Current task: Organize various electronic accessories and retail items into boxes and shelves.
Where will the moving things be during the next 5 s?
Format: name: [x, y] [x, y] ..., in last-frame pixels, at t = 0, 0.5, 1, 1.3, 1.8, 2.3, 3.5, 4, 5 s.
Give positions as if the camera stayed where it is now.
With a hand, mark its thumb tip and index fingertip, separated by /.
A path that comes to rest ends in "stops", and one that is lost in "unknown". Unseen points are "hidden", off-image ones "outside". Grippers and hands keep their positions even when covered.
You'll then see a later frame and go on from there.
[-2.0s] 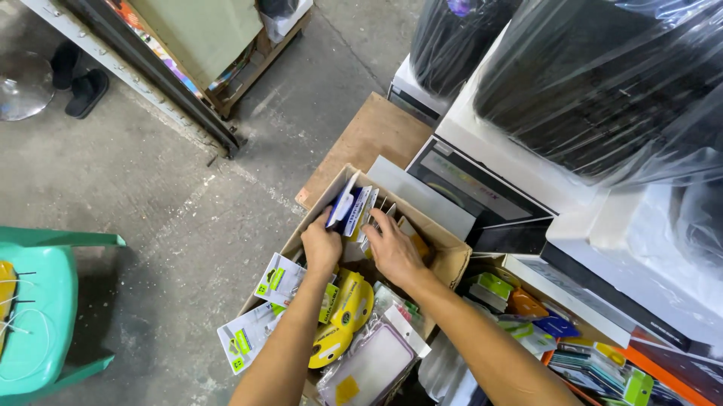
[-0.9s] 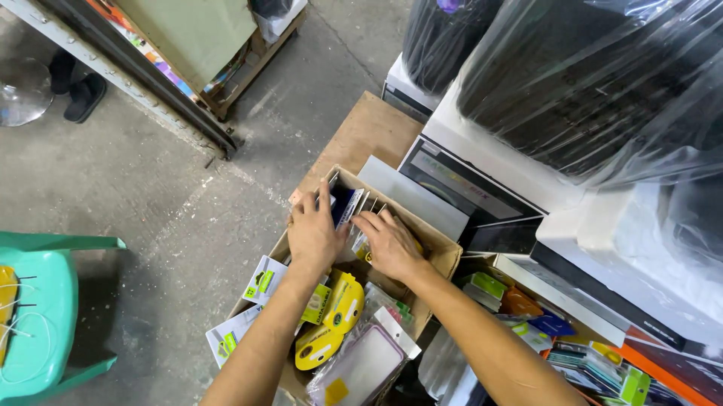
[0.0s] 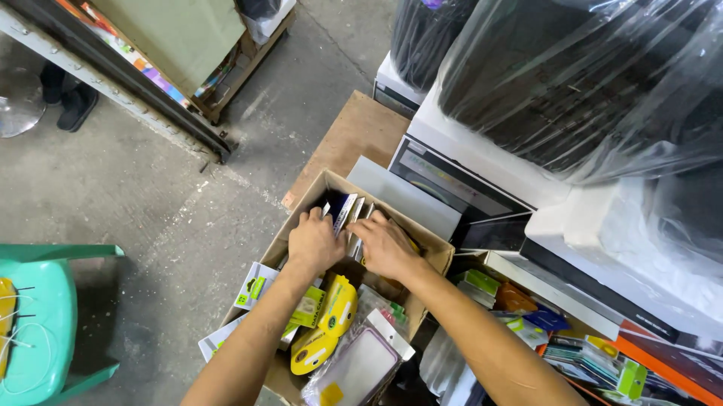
dark blue accessory pack: [334, 206] [332, 199] [330, 193] [326, 190] [333, 190] hidden [327, 187] [326, 190] [317, 193]
bunch of white and yellow charger packs: [360, 221] [356, 224] [359, 224] [358, 227] [358, 226] [357, 236] [351, 218] stops
white and yellow charger pack: [397, 240] [397, 240] [397, 240] [397, 240] [397, 240] hidden [373, 239] [377, 239] [371, 238]
left hand: [340, 235]/[327, 229] [324, 224]/[319, 214] [346, 223]/[329, 209] [335, 214]/[325, 204] [339, 217]/[344, 189] [344, 231]/[348, 194] [342, 221]/[330, 211] [350, 221]/[341, 209] [346, 232]/[341, 215]
right hand: [367, 247]/[349, 229] [367, 250]/[352, 227] [364, 257]/[355, 230] [365, 262]/[354, 231] [362, 261]/[350, 223] [377, 254]/[367, 212] [375, 252]/[372, 238] [360, 265]/[400, 224] [375, 269]/[381, 259]

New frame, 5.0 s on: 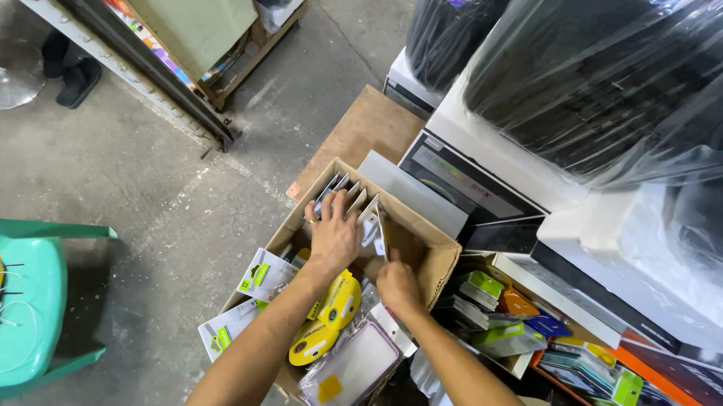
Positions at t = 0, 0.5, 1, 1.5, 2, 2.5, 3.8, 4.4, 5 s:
white and yellow charger pack: [381, 237] [391, 264] [375, 246] [375, 231] [374, 231] [378, 234] [377, 244] [377, 244] [376, 237]
rounded yellow charger pack: [341, 299] [341, 299] [341, 299] [341, 299] [341, 299] [341, 299] [341, 299] [343, 292] [415, 274]
left hand: [357, 230]/[353, 212] [356, 230]/[353, 213] [359, 228]/[349, 216] [354, 238]/[342, 216] [335, 211]/[325, 194] [332, 204]/[333, 190] [363, 241]/[342, 178] [358, 236]/[364, 217] [365, 245]/[362, 221]
right hand: [382, 268]/[389, 259] [412, 256]/[410, 250] [381, 244]/[403, 226] [382, 225]/[381, 226] [380, 225]/[387, 228] [382, 236]/[386, 237] [354, 286]/[370, 277] [355, 276]/[362, 285] [430, 264]/[423, 265]

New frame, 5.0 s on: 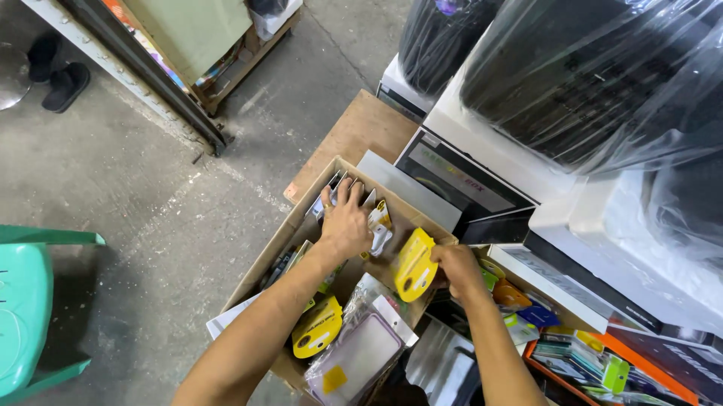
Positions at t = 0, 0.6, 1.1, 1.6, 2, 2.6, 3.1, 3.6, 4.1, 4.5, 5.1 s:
rounded yellow charger pack: [416, 265] [389, 237] [389, 235] [387, 236] [384, 234] [384, 235] hidden hidden hidden hidden [381, 227]
rounded yellow charger pack: [317, 328] [317, 328] [317, 328] [321, 324] [323, 308] [346, 252] [443, 227] [441, 246] [412, 224] [406, 224] [399, 235]
left hand: [367, 236]/[363, 214] [375, 234]/[370, 211] [378, 247]/[378, 214] [334, 304]/[334, 292] [317, 327]/[315, 318] [319, 253]/[307, 253] [429, 233]/[420, 226] [429, 238]/[416, 234] [406, 229]/[403, 229] [397, 227]/[394, 222] [348, 211]/[337, 201]
right hand: [430, 255]/[423, 257] [402, 229]/[397, 230] [384, 245]/[395, 227] [378, 251]/[391, 232] [376, 253]/[393, 233] [372, 256]/[392, 233] [368, 247]/[372, 232] [358, 251]/[364, 231] [353, 263]/[360, 245] [375, 271]/[382, 262] [382, 262]/[399, 234]

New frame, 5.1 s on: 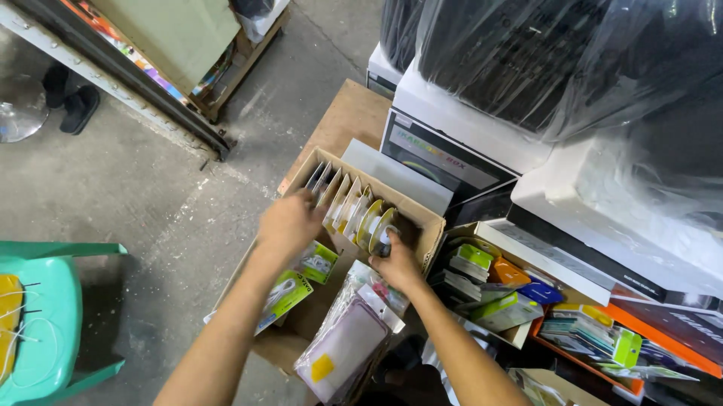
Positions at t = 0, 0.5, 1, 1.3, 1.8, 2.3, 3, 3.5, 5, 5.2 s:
rounded yellow charger pack: [369, 224] [370, 224] [373, 222] [370, 223] [369, 223] [369, 222] [373, 221] [376, 215] stops
rounded yellow charger pack: [384, 231] [382, 232] [386, 230] [383, 231] [383, 231] [381, 230] [385, 233] [394, 234] [401, 236] [402, 236]
green and white cable pack: [315, 263] [313, 272] [322, 305] [313, 328] [313, 328] hidden hidden hidden hidden hidden
green and white cable pack: [277, 300] [277, 300] [277, 300] [255, 307] [298, 300] [317, 334] [311, 338] [311, 338] hidden hidden
left hand: [325, 212]/[314, 203] [306, 277]/[313, 261] [334, 321]/[331, 307] [311, 310]/[303, 284] [302, 316]/[298, 273] [312, 359]/[338, 301] [362, 251]/[357, 244] [380, 235]/[371, 233] [381, 229]/[376, 227] [381, 230]/[375, 228]
right hand: [371, 260]/[388, 230] [372, 258]/[389, 227] [375, 259]/[392, 227] [373, 259]/[389, 227] [372, 259]/[389, 224] [372, 258]/[389, 225] [373, 258]/[391, 227] [404, 260]/[411, 243] [487, 247]/[486, 246] [490, 246]/[492, 235]

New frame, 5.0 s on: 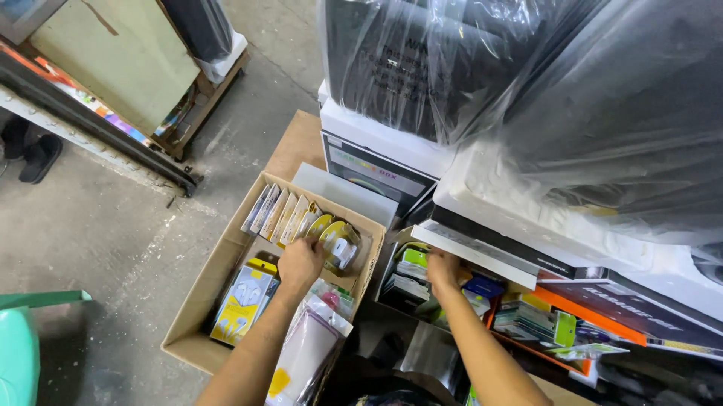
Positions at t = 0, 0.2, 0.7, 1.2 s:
right hand: [431, 251]/[431, 251] [434, 250]/[435, 240] [437, 244]/[436, 233] [441, 241]/[444, 230]

